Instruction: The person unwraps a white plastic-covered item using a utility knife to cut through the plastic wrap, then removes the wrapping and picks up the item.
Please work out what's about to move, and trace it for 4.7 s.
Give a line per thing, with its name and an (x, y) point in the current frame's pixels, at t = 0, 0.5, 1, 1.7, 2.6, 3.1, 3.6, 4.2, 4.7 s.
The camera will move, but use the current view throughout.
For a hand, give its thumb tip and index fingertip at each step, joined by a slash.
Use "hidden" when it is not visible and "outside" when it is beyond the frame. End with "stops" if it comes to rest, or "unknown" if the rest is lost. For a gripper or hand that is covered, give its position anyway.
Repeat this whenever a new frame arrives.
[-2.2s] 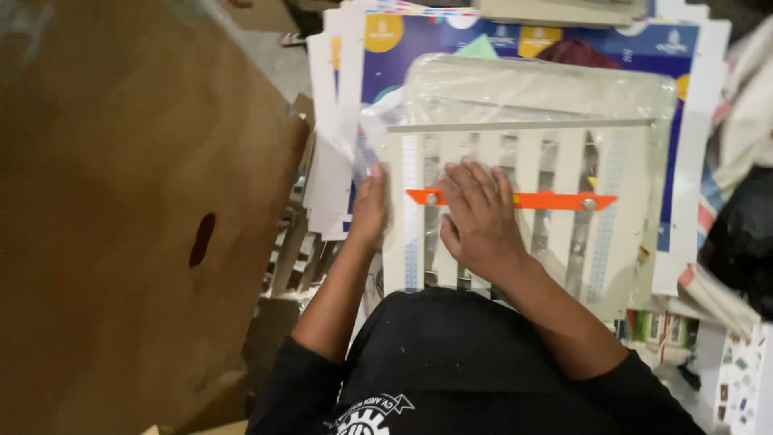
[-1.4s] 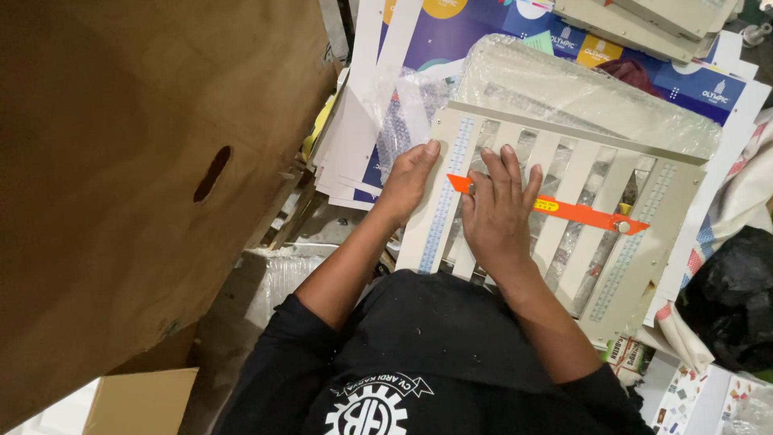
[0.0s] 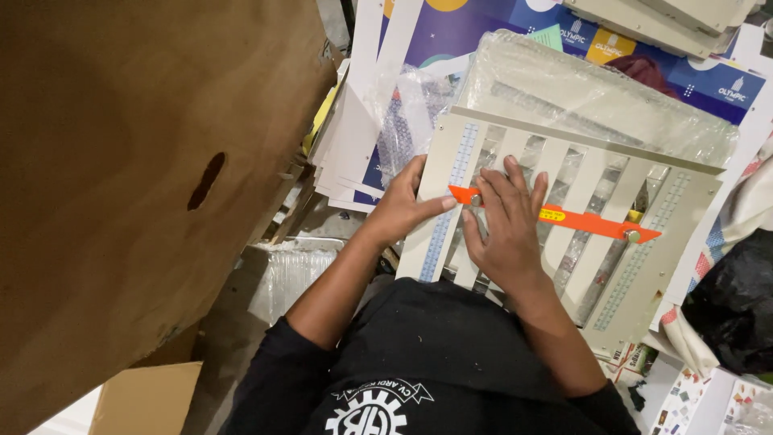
beige slotted metal plate with orange guide bar: (553, 227) (557, 227) (559, 226) (560, 224) (558, 228) (556, 227) (546, 229) (544, 237) (540, 243)
left hand: (453, 201)/(444, 158) (455, 193)/(446, 161) (456, 192)/(448, 162) (455, 194)/(449, 162) (454, 196)/(447, 167) (452, 199)/(443, 167) (453, 192)/(445, 162) (454, 197)/(446, 170) (442, 204)/(433, 181)
right hand: (468, 212)/(477, 180) (469, 205)/(477, 184) (469, 204)/(477, 185) (473, 205)/(478, 191) (467, 209)/(477, 195) (471, 210)/(475, 195) (473, 204)/(477, 190) (470, 213)/(478, 196) (654, 279)/(698, 269)

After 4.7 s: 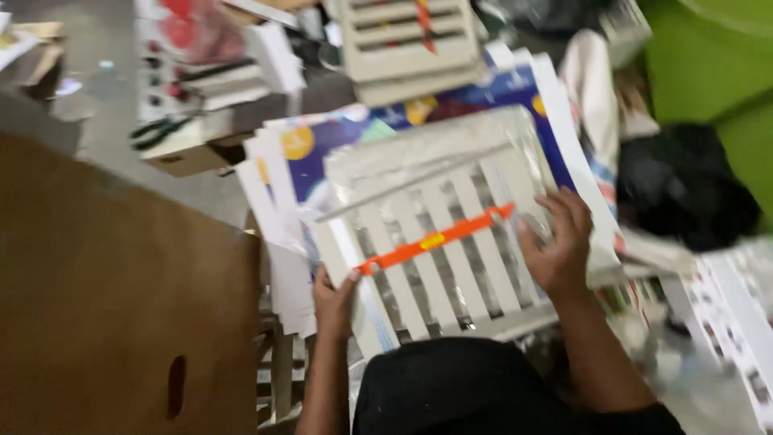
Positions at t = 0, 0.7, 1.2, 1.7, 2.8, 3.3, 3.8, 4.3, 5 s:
beige slotted metal plate with orange guide bar: (437, 254) (435, 246) (432, 244) (432, 246) (432, 246) (431, 248) (434, 242) (427, 242) (427, 242)
left hand: (357, 272)/(344, 260) (350, 273)/(336, 259) (347, 278)/(337, 266) (346, 278)/(336, 266) (347, 279)/(337, 267) (345, 283)/(336, 272) (345, 277)/(333, 263) (343, 273)/(327, 258) (344, 270)/(333, 254)
right hand: (524, 225)/(539, 201) (501, 228)/(497, 190) (497, 226)/(491, 204) (500, 225)/(492, 205) (498, 226)/(494, 207) (498, 228)/(493, 209) (546, 213)/(554, 170) (545, 218)/(544, 200) (508, 216)/(518, 196)

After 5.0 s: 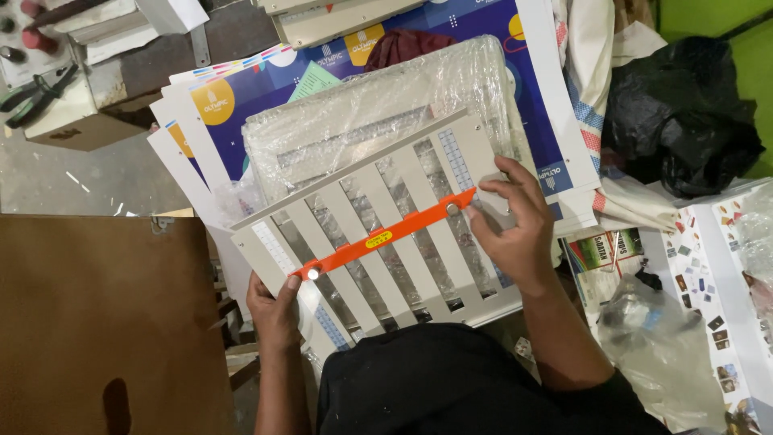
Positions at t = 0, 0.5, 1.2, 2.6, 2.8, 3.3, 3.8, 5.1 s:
left hand: (295, 276)/(282, 258) (297, 276)/(281, 256) (295, 276)/(282, 258) (296, 274)/(281, 256) (299, 269)/(285, 250) (305, 263)/(289, 243) (305, 260)/(290, 240) (297, 254)/(288, 236)
right hand: (472, 208)/(482, 185) (465, 213)/(476, 189) (464, 212)/(472, 189) (473, 209)/(478, 181) (445, 223)/(437, 201) (447, 214)/(446, 196) (445, 218)/(442, 187) (348, 247)/(373, 223)

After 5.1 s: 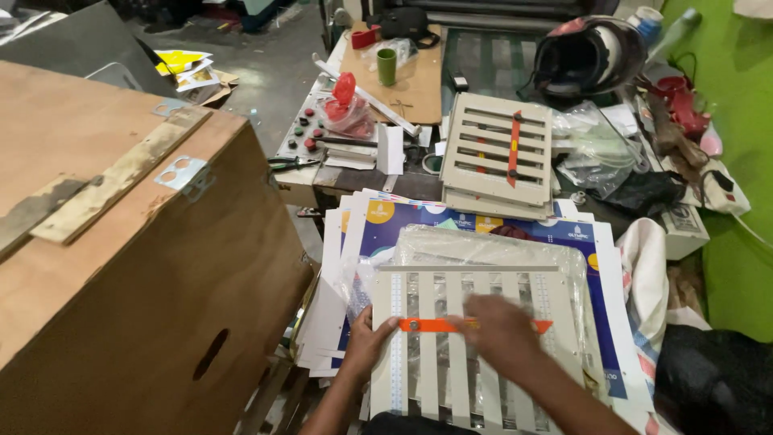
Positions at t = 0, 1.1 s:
left hand: (397, 318)/(390, 306) (385, 306)/(386, 302)
right hand: (452, 322)/(475, 317) (573, 375)/(574, 373)

